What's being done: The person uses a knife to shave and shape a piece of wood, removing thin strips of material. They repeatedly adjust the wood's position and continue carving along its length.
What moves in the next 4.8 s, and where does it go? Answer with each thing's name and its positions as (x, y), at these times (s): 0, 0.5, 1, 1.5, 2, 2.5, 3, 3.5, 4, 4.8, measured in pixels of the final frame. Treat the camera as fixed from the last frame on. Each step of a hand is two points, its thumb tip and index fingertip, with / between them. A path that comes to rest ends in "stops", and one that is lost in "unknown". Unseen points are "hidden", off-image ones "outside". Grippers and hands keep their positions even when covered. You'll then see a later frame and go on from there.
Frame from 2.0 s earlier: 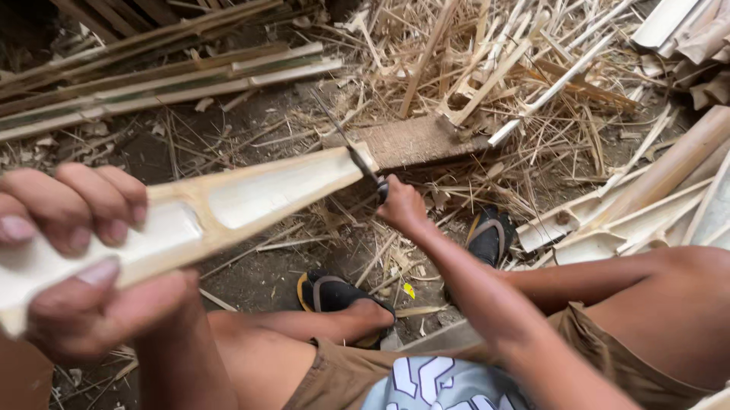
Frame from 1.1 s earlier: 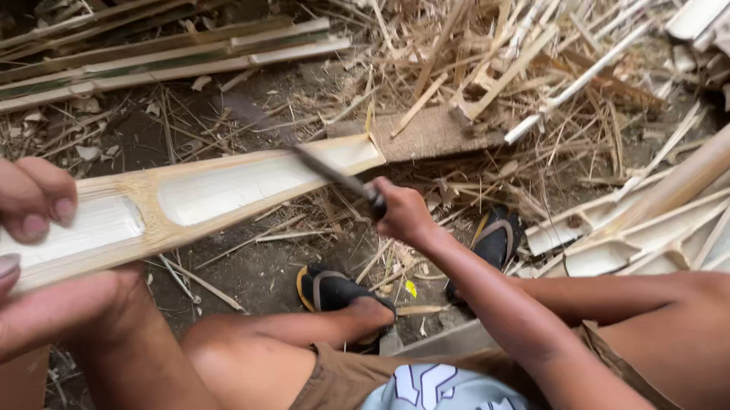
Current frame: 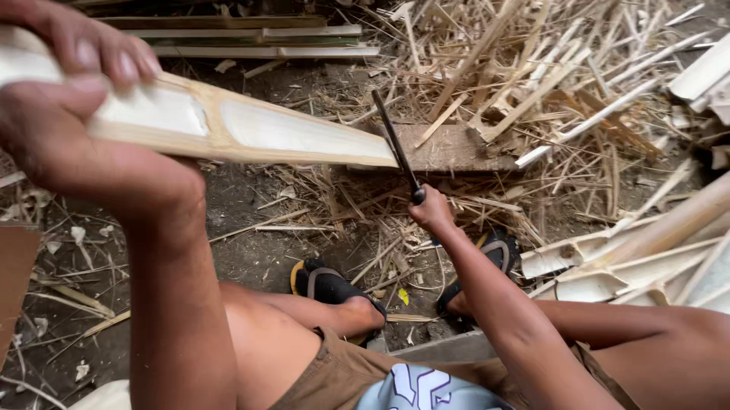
split bamboo slat: (214, 123) (252, 158) (226, 149) (232, 163) (211, 162) (219, 144) (277, 100) (232, 95) (272, 96) (212, 79)
machete with black and blue handle: (396, 145) (393, 175) (384, 161) (384, 167) (388, 169) (428, 171) (292, 142) (391, 176) (351, 142) (425, 193)
left hand: (64, 81)/(77, 33) (84, 171)/(116, 124) (47, 163)/(98, 124) (31, 173)/(117, 146) (18, 154)/(83, 133) (44, 127)/(66, 103) (137, 89)/(102, 60) (72, 31)/(7, 1) (223, 94)/(93, 69) (81, 11)/(75, 33)
right hand: (408, 200)/(413, 194) (400, 229)/(410, 214) (405, 210)/(405, 197) (414, 229)/(415, 222) (426, 222)/(425, 214) (441, 216)/(442, 207) (408, 259)/(410, 234) (421, 216)/(420, 206) (400, 226)/(406, 217) (423, 210)/(426, 201)

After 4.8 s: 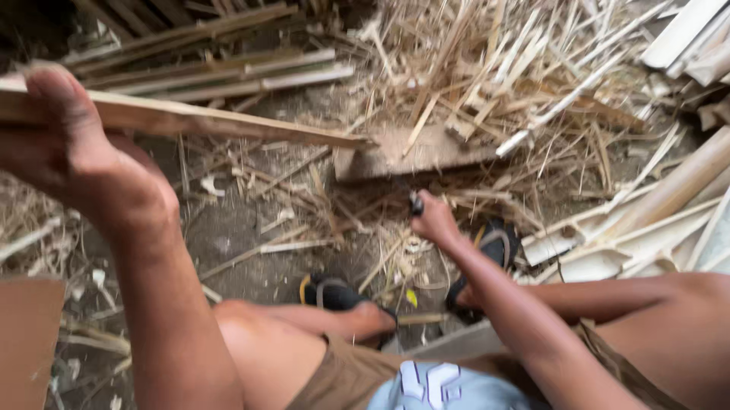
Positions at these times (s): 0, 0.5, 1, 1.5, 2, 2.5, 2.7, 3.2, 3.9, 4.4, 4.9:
split bamboo slat: (177, 117) (177, 97) (231, 55) (214, 111) (209, 107) (215, 109) (220, 108) (223, 109) (226, 108) (229, 107) (230, 119)
machete with black and blue handle: (414, 194) (427, 165) (407, 171) (396, 132) (450, 24) (390, 79) outside (429, 65) (475, 36) (396, 119) (381, 132)
left hand: (48, 77)/(47, 96) (229, 88)/(176, 56) (280, 50)/(276, 29) (268, 93)/(274, 89) (281, 98)/(278, 89) (304, 101)/(295, 98) (300, 101)/(294, 91) (298, 96)/(292, 88) (289, 91)/(286, 83) (288, 96)/(282, 88) (282, 99)/(279, 91)
right hand: (414, 210)/(416, 201) (425, 211)/(432, 213) (411, 215)/(423, 205) (402, 200)/(413, 191) (417, 104)/(432, 96) (403, 165)/(407, 153) (465, 86)/(482, 71) (418, 137)/(428, 133) (433, 104)/(442, 108) (413, 184)/(419, 179) (404, 189)/(407, 184)

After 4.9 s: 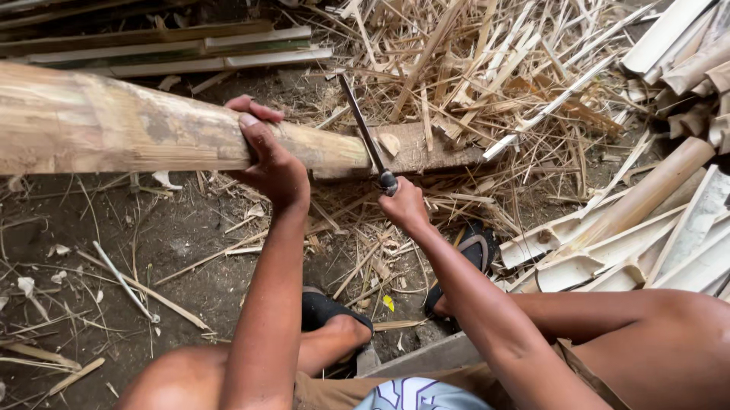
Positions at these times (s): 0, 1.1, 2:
split bamboo slat: (188, 134) (376, 30) hidden
machete with black and blue handle: (365, 134) (348, 151) (348, 151)
left hand: (253, 111)/(249, 101) (419, 88)/(408, 82) (648, 241)/(638, 234)
right hand: (388, 196)/(390, 189) (430, 220)/(455, 163) (627, 268)/(653, 272)

